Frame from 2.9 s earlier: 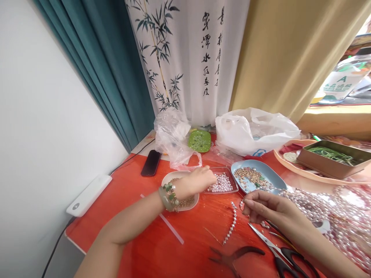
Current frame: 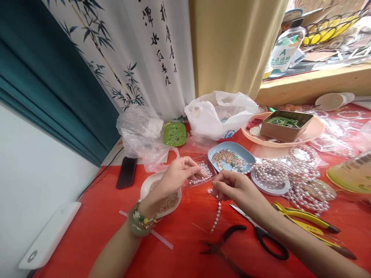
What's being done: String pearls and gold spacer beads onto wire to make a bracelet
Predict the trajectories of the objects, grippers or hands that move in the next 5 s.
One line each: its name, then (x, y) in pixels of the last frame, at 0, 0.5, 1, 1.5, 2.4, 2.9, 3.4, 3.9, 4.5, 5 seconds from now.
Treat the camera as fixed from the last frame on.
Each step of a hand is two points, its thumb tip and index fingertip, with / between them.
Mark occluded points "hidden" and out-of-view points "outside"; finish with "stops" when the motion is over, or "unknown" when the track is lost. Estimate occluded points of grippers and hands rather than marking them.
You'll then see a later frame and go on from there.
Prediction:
pearl and gold bead strand on wire: (218, 213) (219, 213) (220, 213) (222, 209) (215, 218) (202, 202) (200, 199) stops
left hand: (202, 166)/(198, 171) (203, 169)/(198, 172) (205, 170)/(199, 173) (208, 175)/(205, 174) (220, 186)/(221, 189) (216, 189)/(217, 187) (213, 190)/(215, 189) stops
right hand: (215, 185)/(216, 190) (214, 185)/(215, 190) (213, 178)/(215, 187) (215, 174)/(215, 180) (230, 162)/(228, 171) (236, 165)/(231, 166) (233, 185)/(226, 191) (237, 187)/(229, 194) (236, 186)/(228, 192) (239, 187)/(228, 194)

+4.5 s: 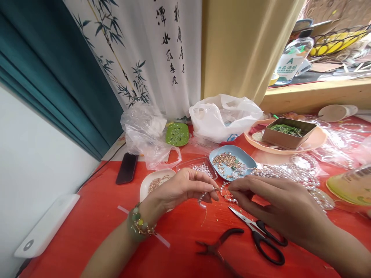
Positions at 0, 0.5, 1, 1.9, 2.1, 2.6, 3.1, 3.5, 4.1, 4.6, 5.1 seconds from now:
pearl and gold bead strand on wire: (201, 198) (201, 198) (201, 198) (201, 198) (201, 197) (204, 196) (210, 187) (210, 185) (212, 187) (211, 187) (216, 190)
left hand: (214, 189)/(216, 190) (215, 189)/(217, 190) (215, 189)/(217, 189) (216, 189)/(215, 185) (217, 191)/(217, 188) (218, 191)/(212, 184) (218, 190)/(216, 183) (217, 188)/(215, 182) (218, 188)/(218, 187) (215, 188)/(215, 188) (221, 194)/(211, 187)
right hand: (238, 189)/(230, 194) (242, 190)/(231, 196) (240, 189)/(232, 196) (236, 188)/(227, 194) (238, 189)/(229, 196) (237, 188)/(230, 198) (234, 193)/(227, 199) (234, 188)/(228, 195) (234, 184)/(227, 194) (234, 187)/(226, 195) (221, 192)/(220, 192)

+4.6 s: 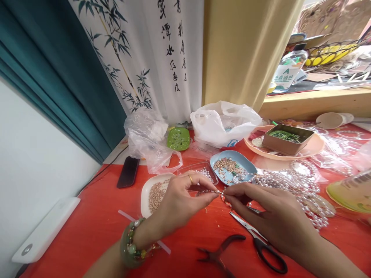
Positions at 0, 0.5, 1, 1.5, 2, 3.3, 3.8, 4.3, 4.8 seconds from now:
pearl and gold bead strand on wire: (212, 192) (217, 195) (211, 201) (214, 193) (218, 195) (216, 207) (217, 208) (223, 202) (218, 201)
left hand: (216, 193)/(216, 192) (222, 198)/(212, 192) (217, 190)/(216, 192) (214, 182)/(212, 186) (217, 183)/(214, 188) (224, 190)/(224, 197) (224, 192)/(223, 199) (226, 197)/(225, 196) (222, 194)/(216, 191)
right hand: (235, 192)/(227, 200) (222, 197)/(221, 196) (222, 192)/(222, 197) (232, 182)/(227, 182) (235, 177)/(233, 178) (225, 184)/(228, 194) (225, 182)/(228, 191) (228, 181)/(232, 191) (229, 182)/(232, 190)

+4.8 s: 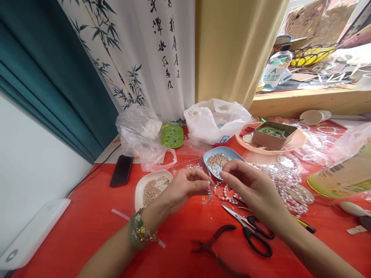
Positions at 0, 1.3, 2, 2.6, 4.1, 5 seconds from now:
pearl and gold bead strand on wire: (209, 193) (207, 187) (214, 194) (213, 192) (209, 190) (197, 183)
left hand: (213, 185)/(208, 184) (208, 175)/(205, 175) (216, 184)/(215, 184) (215, 180)/(214, 187) (211, 180)/(207, 175) (204, 174)/(202, 170)
right hand: (220, 175)/(223, 182) (208, 182)/(210, 185) (216, 175)/(219, 186) (216, 174)/(219, 183) (215, 184)/(211, 188) (213, 193)/(204, 201)

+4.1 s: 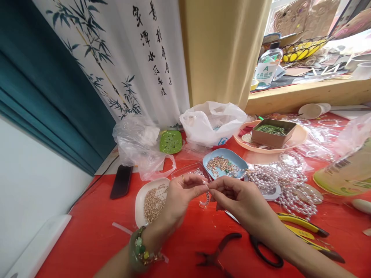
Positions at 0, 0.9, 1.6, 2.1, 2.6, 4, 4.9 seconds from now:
pearl and gold bead strand on wire: (207, 198) (195, 191) (197, 190) (204, 207) (201, 219) (200, 208) (198, 213)
dark-handled wire cutters: (213, 259) (213, 259) (213, 259) (213, 259) (213, 259) (251, 225) (242, 223)
left hand: (209, 187)/(204, 182) (201, 181)/(198, 178) (202, 181)/(194, 172) (210, 195)/(205, 190) (216, 207)/(215, 207) (209, 200)/(207, 194) (211, 203)/(211, 199)
right hand: (212, 191)/(209, 196) (212, 201)/(203, 210) (210, 210)/(205, 219) (216, 194)/(204, 196) (229, 195)/(223, 199) (251, 241)/(233, 228) (243, 232)/(233, 237)

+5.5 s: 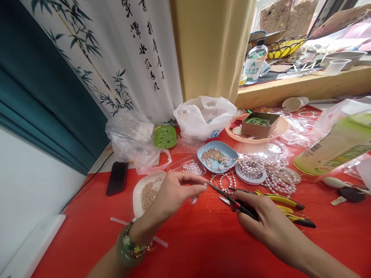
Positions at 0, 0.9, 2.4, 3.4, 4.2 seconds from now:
pearl and gold bead strand on wire: (194, 197) (199, 199) (198, 193) (216, 189) (212, 192)
dark-handled wire cutters: (233, 202) (236, 197) (213, 242) stops
left hand: (206, 188)/(207, 185) (208, 190)/(208, 180) (207, 181)/(201, 173) (215, 190)/(215, 189) (214, 193)/(213, 192)
right hand: (242, 213)/(235, 216) (243, 209)/(235, 212) (214, 192)/(211, 199) (217, 177)/(209, 179) (215, 189)/(211, 197)

